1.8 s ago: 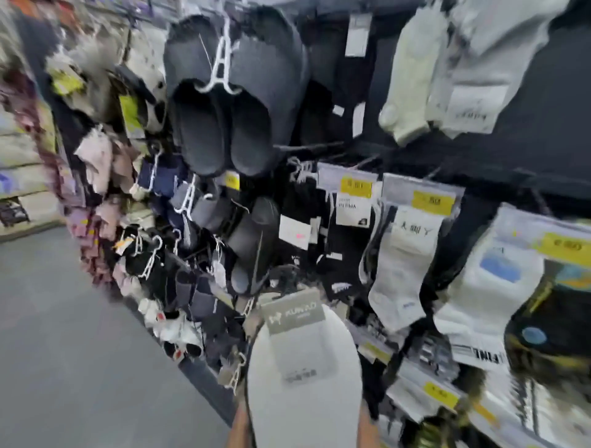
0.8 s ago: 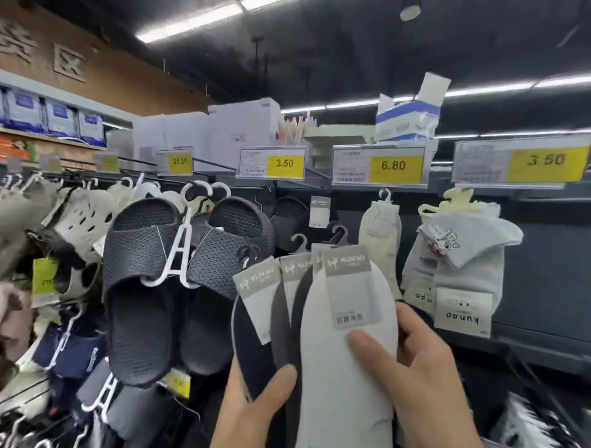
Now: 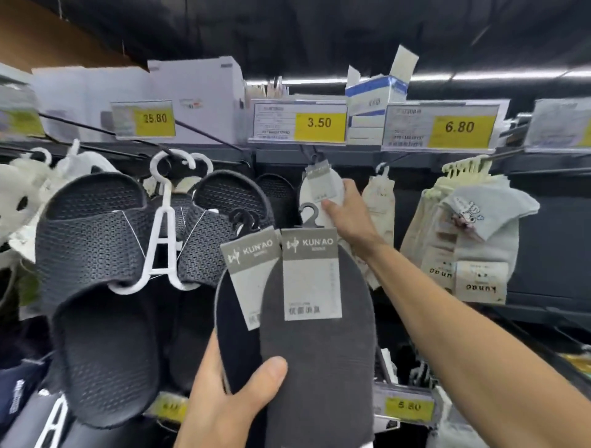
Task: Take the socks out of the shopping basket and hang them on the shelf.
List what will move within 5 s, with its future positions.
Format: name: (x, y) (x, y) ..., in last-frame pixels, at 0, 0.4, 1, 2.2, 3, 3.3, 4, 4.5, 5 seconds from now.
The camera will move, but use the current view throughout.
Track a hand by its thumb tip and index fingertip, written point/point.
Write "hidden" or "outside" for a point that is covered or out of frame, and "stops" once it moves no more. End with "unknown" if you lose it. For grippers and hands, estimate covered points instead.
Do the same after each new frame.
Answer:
white no-show socks: (320, 199) (289, 202) (289, 202) (289, 202) hidden hidden hidden hidden hidden
dark grey no-show socks: (319, 346) (280, 337) (312, 321) (353, 252) (269, 211) (269, 211) (269, 211) hidden hidden
medium grey no-show socks: hidden hidden hidden (255, 339) (238, 332) (270, 322) (270, 285) (305, 238) (269, 223)
light heather grey no-show socks: hidden hidden hidden hidden hidden hidden (237, 327) (242, 355) (249, 353)
left hand: (299, 416)/(265, 303) (262, 380)/(246, 296) (265, 315)/(268, 285) (235, 353)/(219, 296) (236, 337)/(233, 298) (233, 316)/(251, 287) (228, 324)/(234, 308) (216, 339)/(225, 325) (227, 337)/(234, 326)
right hand: (324, 198)/(329, 187) (329, 211)/(337, 190) (320, 287)/(313, 239) (352, 193)/(351, 164) (283, 288)/(281, 255) (311, 294)/(309, 257) (348, 241)/(350, 232) (326, 189)/(330, 169) (315, 199)/(331, 171)

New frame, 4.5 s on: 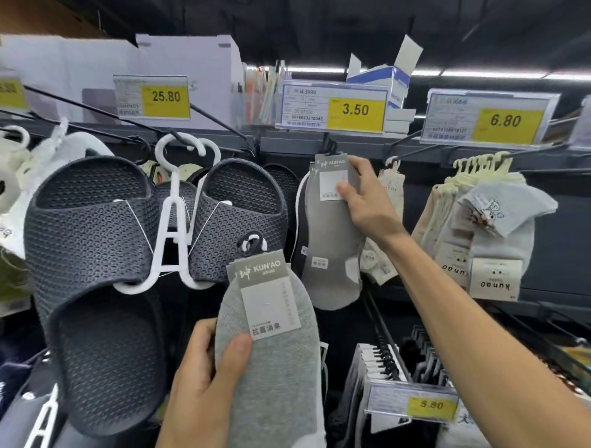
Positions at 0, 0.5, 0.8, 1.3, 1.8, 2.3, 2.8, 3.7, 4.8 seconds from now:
medium grey no-show socks: (332, 233) (309, 217) (309, 217) (309, 217) (309, 217) (309, 217) hidden hidden hidden
light heather grey no-show socks: (272, 360) (281, 357) (297, 349) (344, 318) (328, 228) (332, 235) (308, 213) stops
black and navy no-show socks: hidden hidden hidden (268, 349) (274, 359) (277, 361) (294, 348) (307, 358) (373, 281)
left hand: (244, 343)/(247, 326) (256, 340)/(257, 327) (256, 312)/(269, 302) (254, 315)/(256, 294) (245, 322)/(256, 306) (248, 325)/(260, 309) (256, 302)/(270, 287) (277, 322)/(274, 294) (217, 281)/(218, 256)
right hand: (341, 181)/(344, 160) (335, 191)/(351, 162) (300, 333)/(310, 275) (357, 273)/(361, 238) (334, 189)/(342, 162) (329, 203)/(338, 162) (295, 303)/(301, 255) (324, 295)/(323, 274) (385, 193)/(389, 174)

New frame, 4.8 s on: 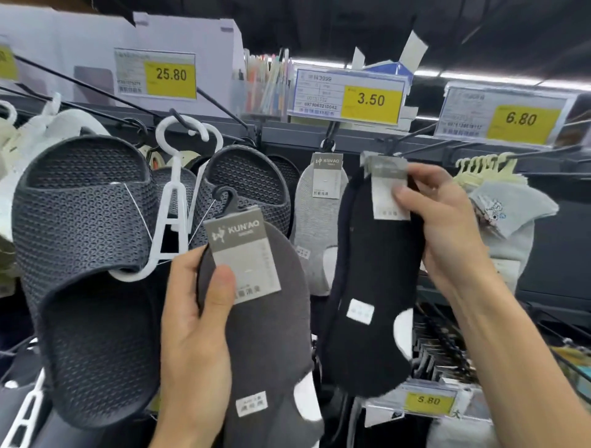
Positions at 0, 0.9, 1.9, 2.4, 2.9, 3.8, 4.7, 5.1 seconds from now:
black and navy no-show socks: (377, 277) (324, 197) (324, 197) hidden hidden hidden hidden hidden
charcoal no-show socks: (263, 333) (297, 325) (335, 232) (324, 230) stops
left hand: (223, 270)/(223, 245) (273, 258)/(289, 259) (322, 311)/(320, 293) (306, 365)/(317, 356) outside outside outside outside
right hand: (392, 189)/(398, 169) (346, 184)/(352, 150) (341, 181)/(346, 141) (322, 374)/(306, 345) outside outside outside outside

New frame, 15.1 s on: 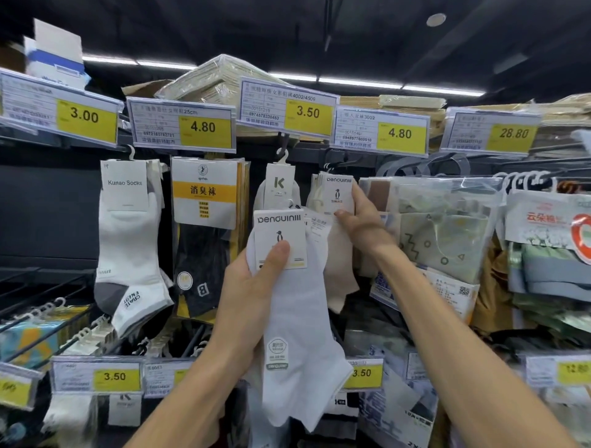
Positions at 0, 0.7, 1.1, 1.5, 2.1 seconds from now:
cream penguin socks: (339, 240) (337, 192) stops
bluish white penguin socks: (297, 319) (318, 317) (324, 316) (344, 294) (364, 243)
pale pink penguin socks: hidden hidden hidden (283, 295) (303, 314)
white ankle socks: hidden (267, 314) (277, 326) (280, 347) (284, 355)
left hand: (286, 243)/(295, 235) (287, 244)/(300, 236) (286, 244)/(294, 254) (277, 245)/(281, 241) (277, 248)/(285, 242)
right hand: (338, 211)/(343, 183) (311, 262)/(329, 229) (323, 266)/(326, 236) (352, 238)/(350, 222) (359, 204)/(358, 186)

